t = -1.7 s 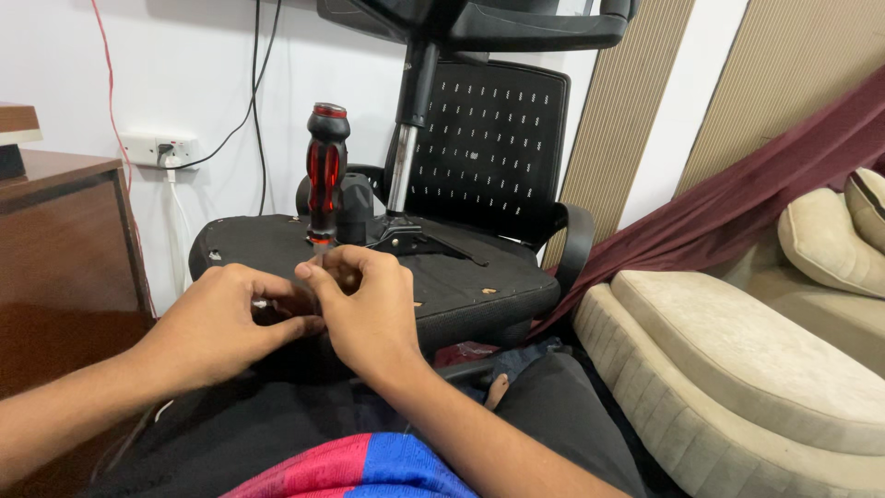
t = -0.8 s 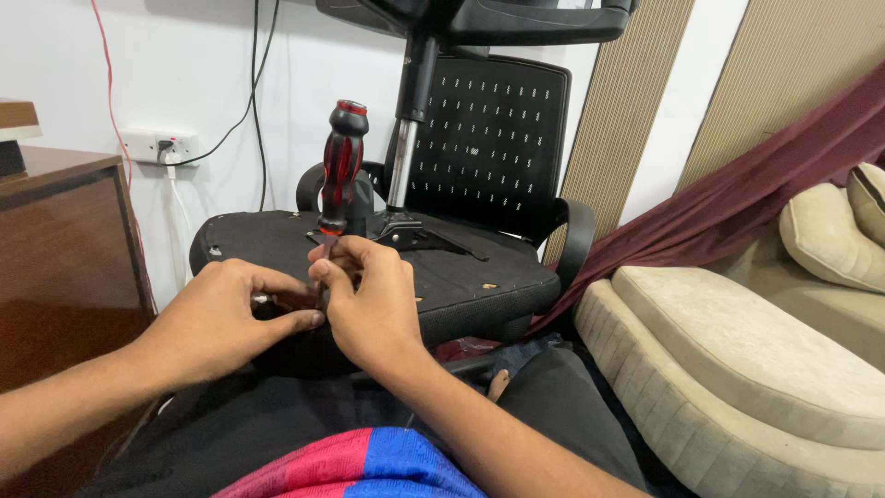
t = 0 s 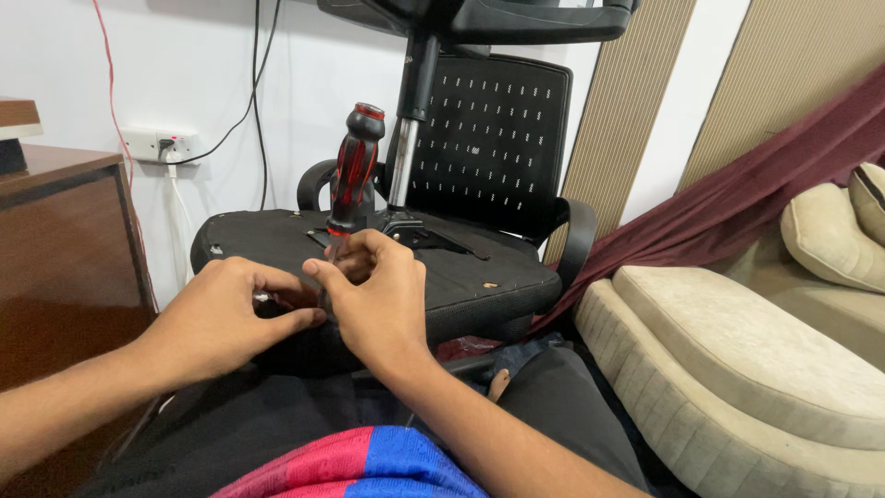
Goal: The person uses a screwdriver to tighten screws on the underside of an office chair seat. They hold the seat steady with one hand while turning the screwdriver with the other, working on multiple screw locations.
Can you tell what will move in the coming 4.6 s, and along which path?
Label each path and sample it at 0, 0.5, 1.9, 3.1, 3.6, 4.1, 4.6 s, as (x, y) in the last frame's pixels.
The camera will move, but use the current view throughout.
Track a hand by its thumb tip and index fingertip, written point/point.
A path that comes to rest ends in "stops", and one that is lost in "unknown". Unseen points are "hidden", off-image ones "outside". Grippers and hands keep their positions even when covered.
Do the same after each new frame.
red and black screwdriver: (344, 206) (307, 202) (323, 200) (329, 200) (345, 204) (323, 201) (331, 201)
right hand: (312, 262)/(332, 259) (304, 265)/(311, 265) (300, 264)/(314, 260) (315, 261)/(309, 257) (312, 261)/(327, 259) (310, 264)/(316, 262) (318, 259)/(312, 256)

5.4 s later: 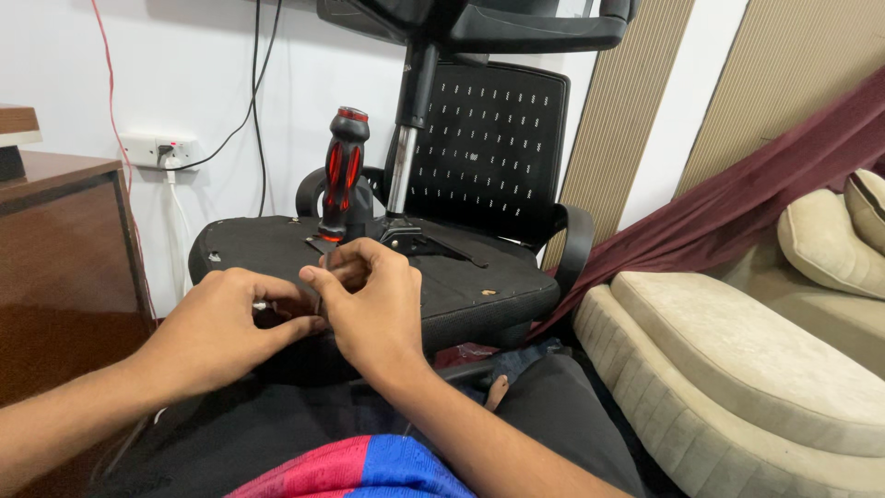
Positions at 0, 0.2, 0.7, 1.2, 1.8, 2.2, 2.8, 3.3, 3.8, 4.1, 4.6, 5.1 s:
red and black screwdriver: (335, 212) (325, 209) (313, 208) (312, 207) (325, 209) (315, 209) (332, 209) (326, 208) (312, 206) (314, 207) (319, 208) (309, 208)
right hand: (308, 270)/(326, 269) (306, 269)/(317, 269) (310, 270)/(309, 266) (308, 267)/(310, 274) (308, 272)/(319, 275) (313, 274)/(312, 267) (313, 264)/(314, 277) (308, 273)/(323, 272) (312, 272)/(310, 266) (315, 268)/(305, 266) (304, 274)/(308, 276) (307, 275)/(316, 280)

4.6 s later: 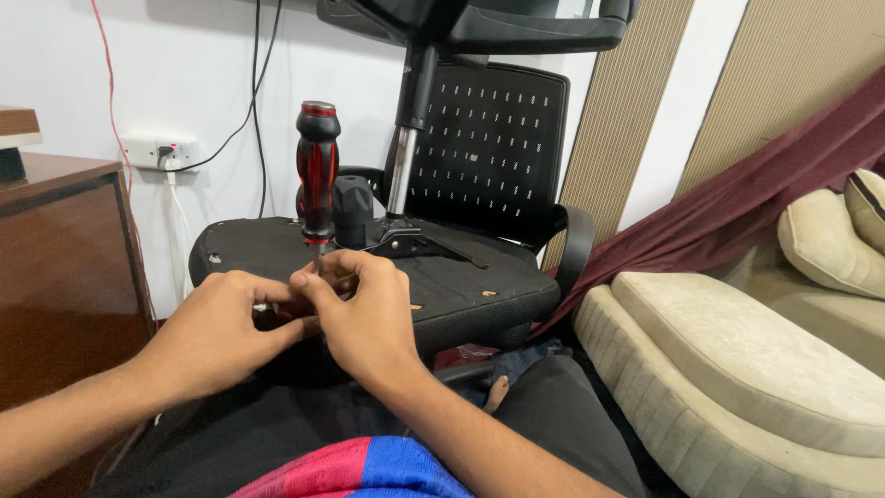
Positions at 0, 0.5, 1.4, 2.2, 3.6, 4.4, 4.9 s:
red and black screwdriver: (317, 209) (306, 209) (325, 208) (325, 208) (344, 251) (355, 251) (355, 252)
right hand: (301, 276)/(305, 277) (304, 276)/(313, 281) (312, 266)/(318, 271) (317, 270)/(309, 255) (348, 269)/(341, 297) (356, 270)/(344, 297) (358, 272)/(346, 303)

